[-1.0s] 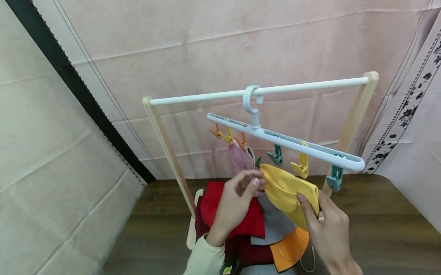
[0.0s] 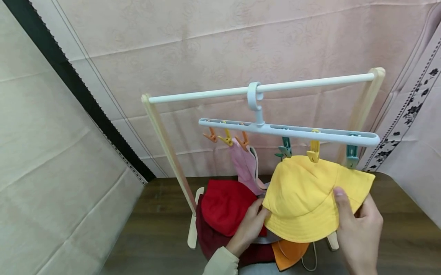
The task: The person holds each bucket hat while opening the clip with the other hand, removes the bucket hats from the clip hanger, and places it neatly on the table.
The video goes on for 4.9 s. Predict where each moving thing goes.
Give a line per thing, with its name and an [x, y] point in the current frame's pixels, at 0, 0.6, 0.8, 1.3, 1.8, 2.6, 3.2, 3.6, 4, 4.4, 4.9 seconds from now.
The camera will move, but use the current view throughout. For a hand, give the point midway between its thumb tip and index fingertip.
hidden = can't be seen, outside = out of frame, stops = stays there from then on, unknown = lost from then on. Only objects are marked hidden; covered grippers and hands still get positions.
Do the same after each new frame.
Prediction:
yellow bucket hat: [311, 198] [306, 197] [299, 195] [287, 192] [281, 195] [280, 193] [279, 194] [286, 195] stops
pink bucket hat: [246, 166] [246, 166] [246, 166] [246, 166] [246, 166] [246, 166] [246, 166] [242, 162] [235, 166] [230, 168] [230, 165]
left hand: [270, 205] [277, 212] [277, 211] [265, 210] [257, 217] [258, 205] [247, 180] [244, 168] [228, 164] [223, 168] [230, 174]
right hand: [334, 186] [336, 170] [324, 167] [310, 160] [299, 169] [271, 187] [272, 189] [264, 193] [264, 197] [255, 185] [231, 159]

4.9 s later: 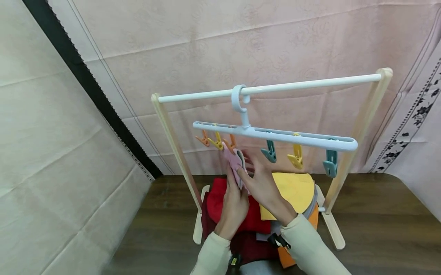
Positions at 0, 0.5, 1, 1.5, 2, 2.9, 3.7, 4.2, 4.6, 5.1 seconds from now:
pink bucket hat: [236, 163] [238, 167] [239, 168] [240, 168] [240, 169] [242, 173] [245, 172] [247, 171] [252, 173] [255, 176]
left hand: [235, 173] [224, 146] [231, 140] [233, 141] [232, 140] [235, 140] [229, 152] [217, 169] [235, 182] [243, 186]
right hand: [236, 158] [238, 162] [234, 159] [232, 159] [233, 160] [239, 166] [250, 168] [262, 164] [270, 168] [274, 173]

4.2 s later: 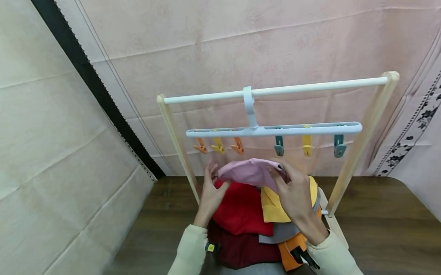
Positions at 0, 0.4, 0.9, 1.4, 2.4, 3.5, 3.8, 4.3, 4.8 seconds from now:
pink bucket hat: [251, 173] [255, 174] [258, 177] [269, 185] [257, 190] [258, 185] [258, 183] [259, 186] hidden
left hand: [220, 170] [238, 183] [246, 187] [236, 183] [218, 176] [224, 181] stops
right hand: [266, 165] [274, 169] [278, 174] [299, 182] [305, 180] [295, 174] stops

